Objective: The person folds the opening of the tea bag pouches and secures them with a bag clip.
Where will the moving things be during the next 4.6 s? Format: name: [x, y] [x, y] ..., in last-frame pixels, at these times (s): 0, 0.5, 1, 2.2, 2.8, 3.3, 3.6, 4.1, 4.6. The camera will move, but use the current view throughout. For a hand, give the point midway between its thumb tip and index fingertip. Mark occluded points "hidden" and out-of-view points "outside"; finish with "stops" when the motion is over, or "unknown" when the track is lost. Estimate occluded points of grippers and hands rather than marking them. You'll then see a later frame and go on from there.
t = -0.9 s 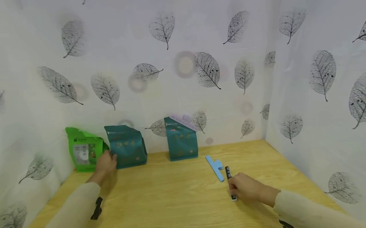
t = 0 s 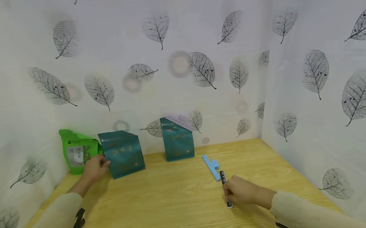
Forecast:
teal tea pouch: [124, 154] [127, 157] [138, 166] [177, 183] [186, 189] stops
black and white bag clip: [226, 188] [225, 190] [222, 195] [214, 204] stops
left hand: [107, 164] [109, 168] [121, 175] [157, 192] [165, 198] [160, 168] [171, 157] [189, 164] [188, 163]
right hand: [226, 201] [225, 204] [223, 210] [214, 220] [213, 220] [213, 196] [208, 171] [200, 163] [195, 166]

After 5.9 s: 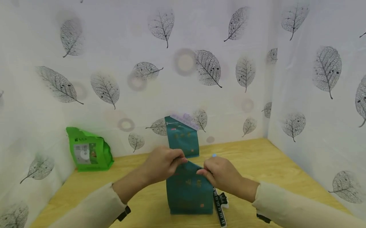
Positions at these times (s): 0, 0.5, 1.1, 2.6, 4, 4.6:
black and white bag clip: [220, 205] [220, 205] [220, 205] [220, 205] [225, 208] [231, 193]
left hand: [186, 162] [188, 167] stops
right hand: [203, 175] [203, 176] [203, 176] [203, 175] [229, 202] [226, 187]

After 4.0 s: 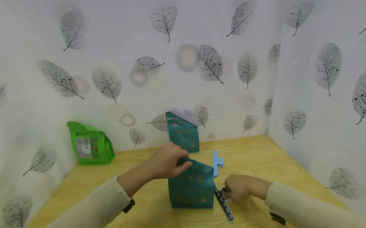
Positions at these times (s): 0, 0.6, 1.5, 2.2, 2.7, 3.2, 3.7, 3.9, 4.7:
black and white bag clip: [224, 203] [231, 189] [206, 158] [198, 162] stops
left hand: [190, 165] [189, 163] [188, 165] [186, 167] [189, 166] [192, 167] [182, 167] [181, 173] [184, 189]
right hand: [229, 197] [226, 182] [211, 155] [203, 159] [199, 159] [206, 172] [208, 176] [206, 175] [203, 181]

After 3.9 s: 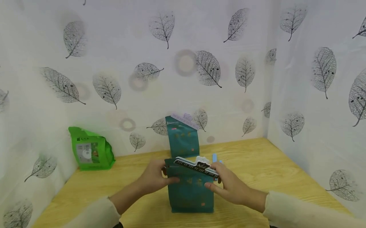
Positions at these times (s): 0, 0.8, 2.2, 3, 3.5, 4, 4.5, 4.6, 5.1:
teal tea pouch: [191, 187] [190, 187] [171, 165] [145, 154] [147, 147] [152, 144] stops
black and white bag clip: [197, 167] [197, 166] [176, 145] [148, 135] [149, 130] [154, 129] stops
light blue bag clip: [216, 160] [216, 160] [217, 166] [226, 167] [228, 168] [230, 173] [231, 176] stops
left hand: [181, 176] [184, 192] [164, 170] [138, 160] [140, 157] [140, 155] [131, 156] [123, 156] [103, 157]
right hand: [205, 177] [203, 183] [218, 177] [227, 180] [228, 181] [228, 185] stops

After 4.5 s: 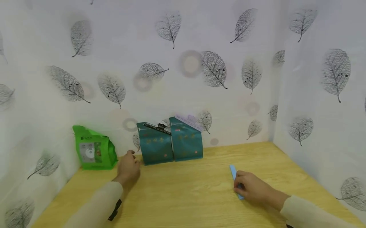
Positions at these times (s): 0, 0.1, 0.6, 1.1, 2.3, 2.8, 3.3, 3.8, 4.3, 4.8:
bright green tea pouch: [95, 149] [95, 149] [94, 148] [96, 149] [115, 165] [140, 171] [167, 180] [179, 182] [186, 182] [187, 180]
light blue bag clip: [236, 180] [236, 180] [237, 181] [238, 181] [240, 184] [241, 184] [233, 188] [222, 190] [223, 195] [223, 195]
left hand: [134, 156] [126, 156] [106, 157] [105, 161] [122, 176] [146, 185] [177, 198] [198, 199] [209, 197] [207, 203]
right hand: [234, 191] [234, 191] [235, 192] [235, 193] [238, 196] [238, 196] [229, 200] [219, 201] [210, 166] [199, 168]

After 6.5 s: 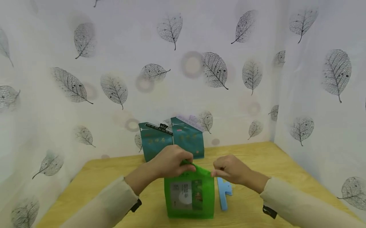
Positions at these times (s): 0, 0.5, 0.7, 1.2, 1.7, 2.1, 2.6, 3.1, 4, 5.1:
bright green tea pouch: [190, 191] [190, 191] [189, 191] [189, 190] [189, 190] [190, 190] [189, 192] [190, 191] [190, 189] [181, 169]
light blue bag clip: [223, 191] [223, 190] [223, 191] [220, 171] [215, 159] [209, 167] [200, 167] [199, 164] [198, 166] [187, 147]
left hand: [192, 171] [192, 171] [194, 171] [195, 168] [196, 160] [197, 163] [194, 167] [195, 167] [179, 185] [176, 174]
right hand: [217, 174] [227, 187] [227, 188] [218, 164] [218, 155] [211, 162] [199, 161] [205, 174] [202, 191] [212, 183]

